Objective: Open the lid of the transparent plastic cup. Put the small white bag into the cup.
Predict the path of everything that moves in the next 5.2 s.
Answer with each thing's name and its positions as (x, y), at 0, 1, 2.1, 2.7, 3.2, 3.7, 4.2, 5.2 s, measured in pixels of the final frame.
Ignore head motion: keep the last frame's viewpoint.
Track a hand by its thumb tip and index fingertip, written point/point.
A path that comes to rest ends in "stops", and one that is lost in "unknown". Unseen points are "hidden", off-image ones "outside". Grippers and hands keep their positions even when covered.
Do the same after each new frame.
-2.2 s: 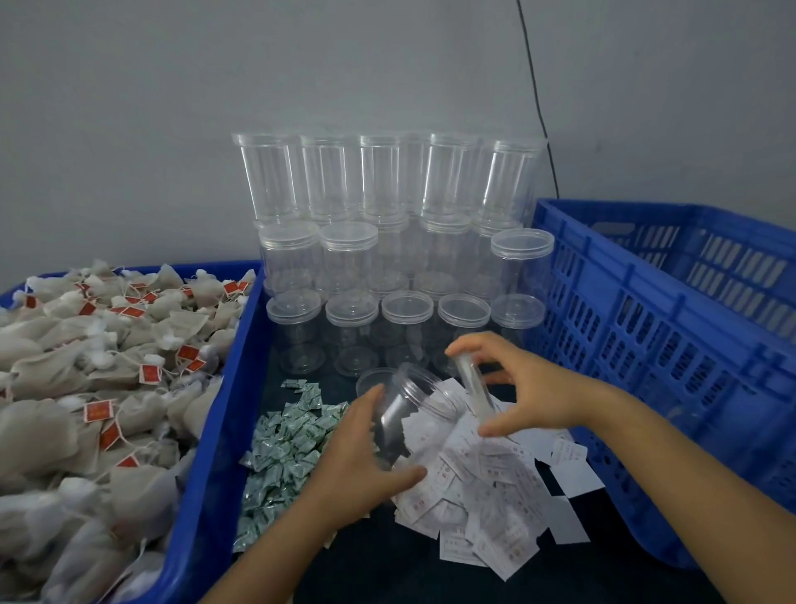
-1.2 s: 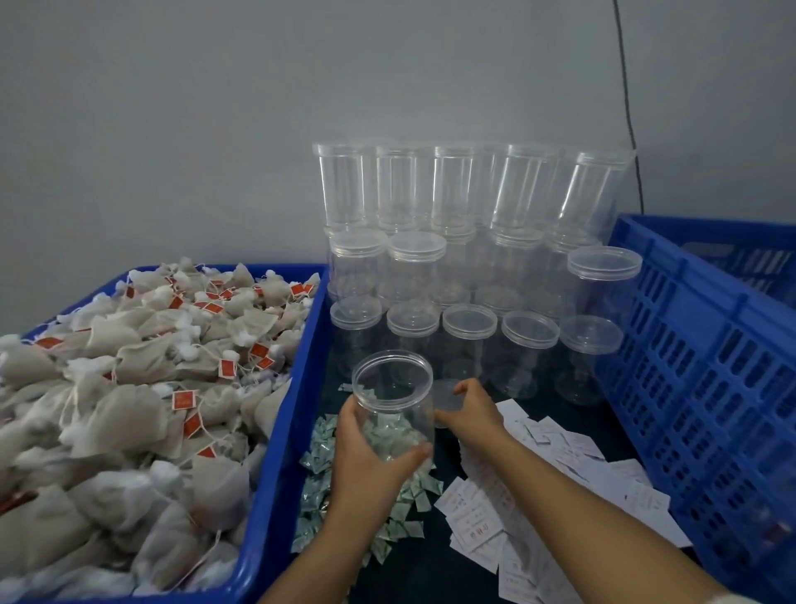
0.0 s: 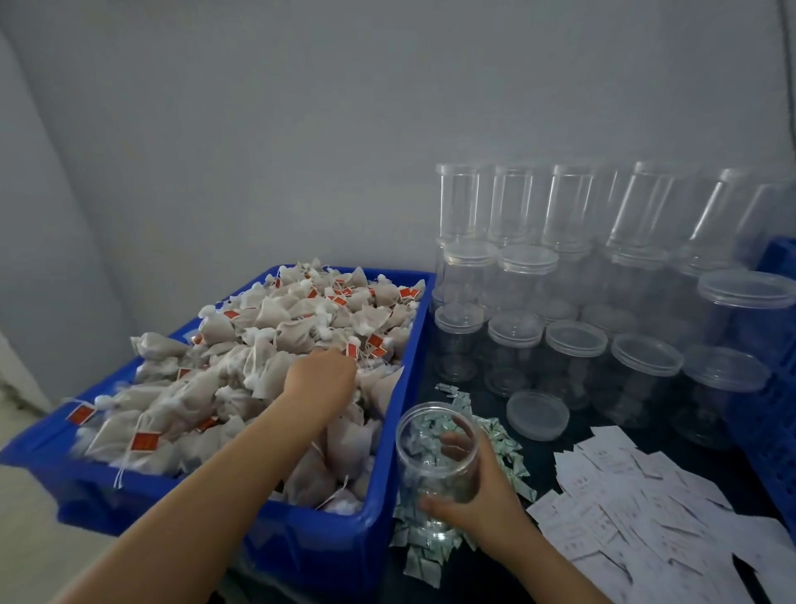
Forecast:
white tea bag with red tag: hidden (397, 345) (448, 461) (449, 490) (450, 489) (451, 491) (451, 491) hidden
white tea bag with red tag: hidden hidden hidden hidden hidden (388, 378) (401, 362) (451, 456)
left hand: (338, 375)/(345, 366) (393, 333)/(402, 330) (452, 440)/(459, 442) (413, 370)/(423, 364) (385, 394)/(395, 388) (382, 374)/(384, 381) (401, 347)/(399, 349) (456, 425)/(454, 424)

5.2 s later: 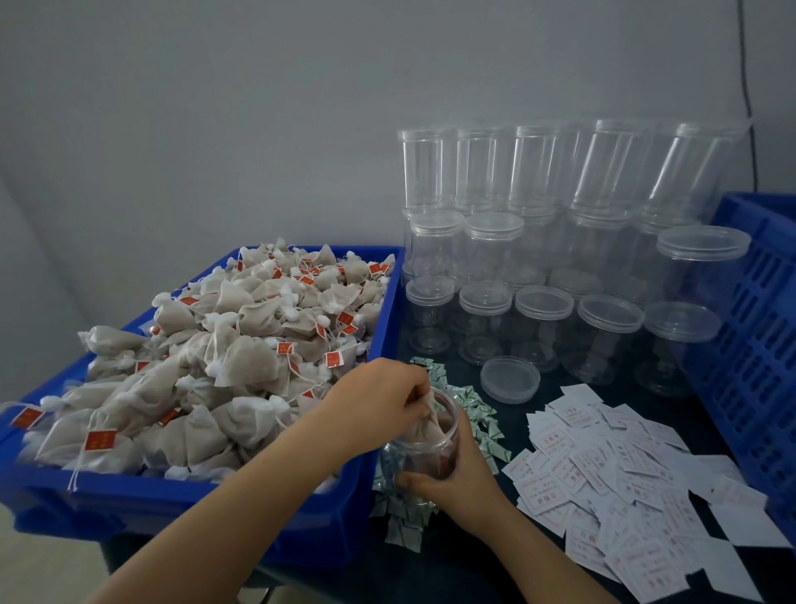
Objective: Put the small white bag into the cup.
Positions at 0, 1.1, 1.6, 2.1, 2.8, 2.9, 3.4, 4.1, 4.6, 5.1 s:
white tea bag with red tag: (425, 426) (419, 467) (419, 468) (418, 468) hidden hidden hidden hidden hidden hidden
white tea bag with red tag: hidden hidden hidden (351, 328) (409, 384) (418, 403) (436, 429) (433, 445) (431, 434) (431, 435)
left hand: (428, 395)/(426, 395) (360, 349)/(364, 325) (351, 368)/(354, 349) (353, 326)/(339, 328) (421, 383)/(405, 375) (429, 398)/(411, 391) (440, 407)/(432, 404) (441, 404)/(439, 407) (310, 319)/(308, 312) (307, 324)/(300, 312)

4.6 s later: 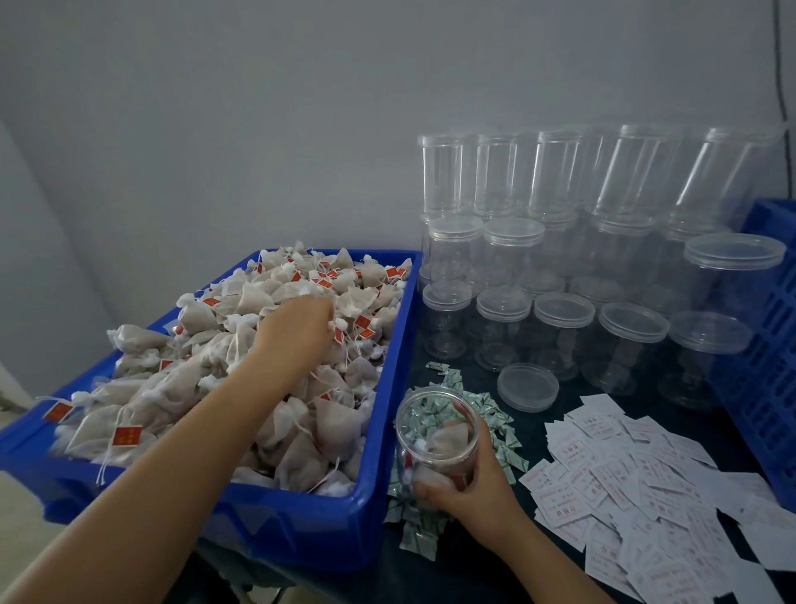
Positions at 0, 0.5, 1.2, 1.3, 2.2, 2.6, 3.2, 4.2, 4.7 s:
clear plastic jar: (437, 448) (436, 448) (436, 449) (437, 449) (439, 459) (439, 466) (437, 463) (435, 450) (435, 447)
white tea bag with red tag: hidden (297, 294) (367, 318) (378, 323) (445, 431) (452, 454) hidden (444, 447) (444, 447)
left hand: (328, 322)/(327, 315) (326, 327)/(318, 315) (359, 299)/(356, 308) (373, 304)/(371, 312) (455, 401)/(442, 404) (460, 424)/(447, 437) (442, 453)/(447, 464) (328, 357)/(334, 349) (328, 351)/(331, 330)
right hand: (404, 499)/(442, 400) (404, 500)/(444, 400) (404, 499)/(445, 401) (404, 498)/(445, 401) (409, 486)/(443, 399) (407, 479)/(442, 396) (407, 487)/(446, 400) (407, 503)/(447, 405) (407, 503)/(448, 406)

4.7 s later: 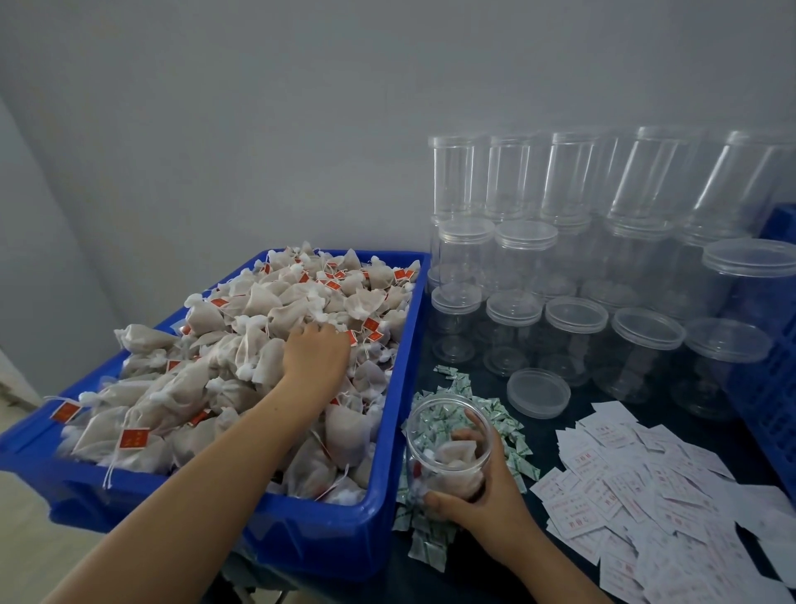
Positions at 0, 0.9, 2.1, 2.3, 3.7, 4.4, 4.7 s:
white tea bag with red tag: hidden (415, 347) (449, 445) (450, 444) (437, 445) stops
white tea bag with red tag: hidden hidden hidden hidden (280, 288) (355, 311) (433, 352)
left hand: (336, 354)/(339, 332) (407, 348)/(415, 343) (453, 412)/(442, 416) (454, 411)/(449, 412) (302, 315)/(298, 295) (362, 288)/(358, 288) (440, 330)/(438, 329)

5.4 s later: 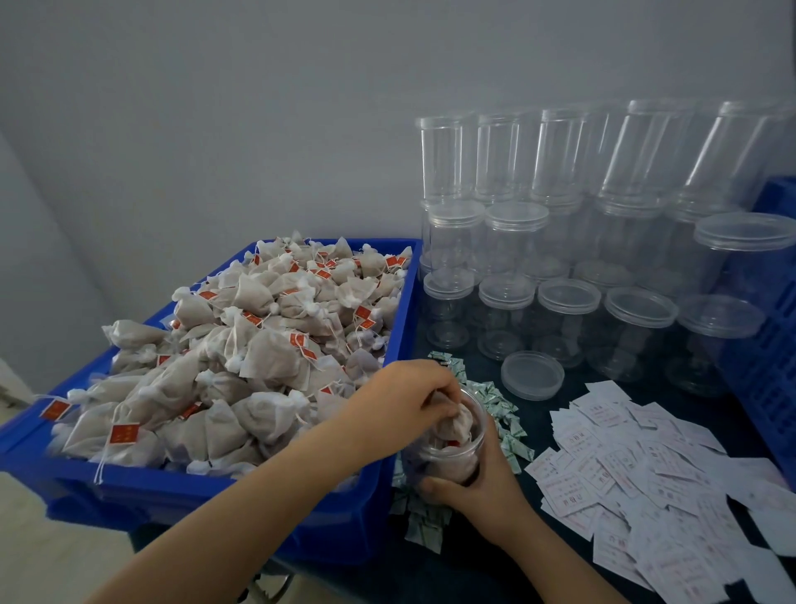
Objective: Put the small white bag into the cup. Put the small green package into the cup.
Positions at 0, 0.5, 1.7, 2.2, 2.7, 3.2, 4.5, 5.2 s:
clear plastic jar: (445, 448) (449, 454) (468, 429) (543, 381) (607, 406) (608, 453) (702, 496) (787, 520)
white tea bag with red tag: (451, 425) (464, 432) hidden (557, 360) (625, 383) (625, 428) (730, 477) outside
small green packet: hidden hidden hidden hidden hidden (530, 380) (690, 461) (770, 491)
left hand: (458, 402)/(457, 400) (470, 422)/(466, 413) (495, 402)/(481, 430) (542, 457)/(534, 337) (474, 447)/(478, 436) (542, 363)/(541, 364) (646, 353)/(640, 370) (638, 439)/(622, 434)
right hand: (415, 483)/(449, 392) (415, 478)/(443, 396) (438, 474)/(461, 385) (526, 428)/(554, 321) (594, 444)/(621, 338) (579, 483)/(623, 389) (667, 549)/(725, 432) (733, 569)/outside

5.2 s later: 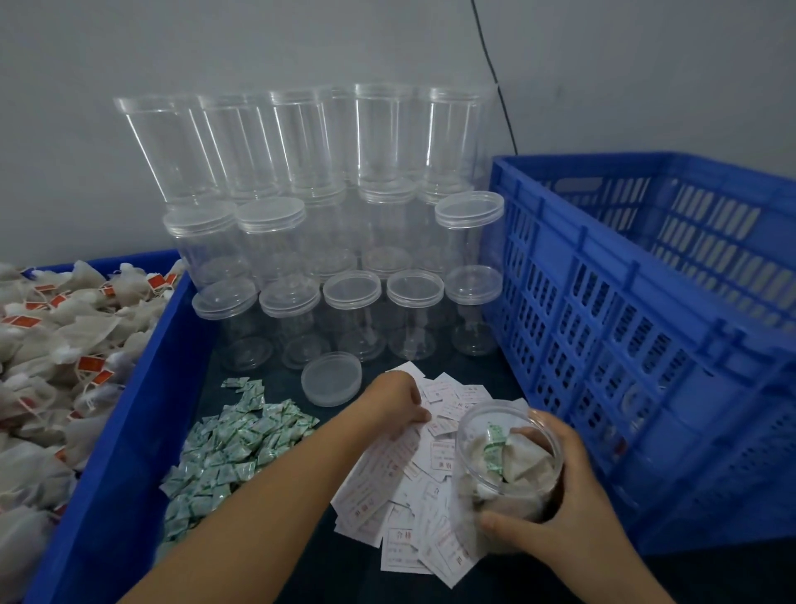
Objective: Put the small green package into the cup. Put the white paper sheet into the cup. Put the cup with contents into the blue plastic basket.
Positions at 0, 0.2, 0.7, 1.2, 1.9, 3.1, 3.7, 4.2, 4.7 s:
clear plastic jar: (505, 473) (504, 476) (507, 478) (499, 472) (466, 473) (473, 422) (696, 205) hidden hidden
small green packet: (494, 450) (492, 452) (496, 454) (489, 448) hidden (462, 379) hidden hidden hidden
white printed paper slip: hidden (426, 414) (441, 417) (431, 371) (462, 445) (488, 407) (692, 194) hidden hidden
left hand: (429, 415)/(417, 414) (427, 413)/(423, 408) (451, 419)/(438, 410) (427, 346)/(433, 354) (453, 411)/(455, 412) (502, 495)/(485, 385) (513, 398)/(503, 355) (499, 393)/(495, 368) (494, 400)/(493, 379)
right hand: (475, 534)/(524, 415) (474, 536)/(526, 415) (478, 546)/(521, 419) (470, 527)/(522, 413) (430, 522)/(474, 398) (482, 452)/(414, 348) (688, 196)/(686, 134) (617, 328)/(620, 328) (622, 308)/(625, 316)

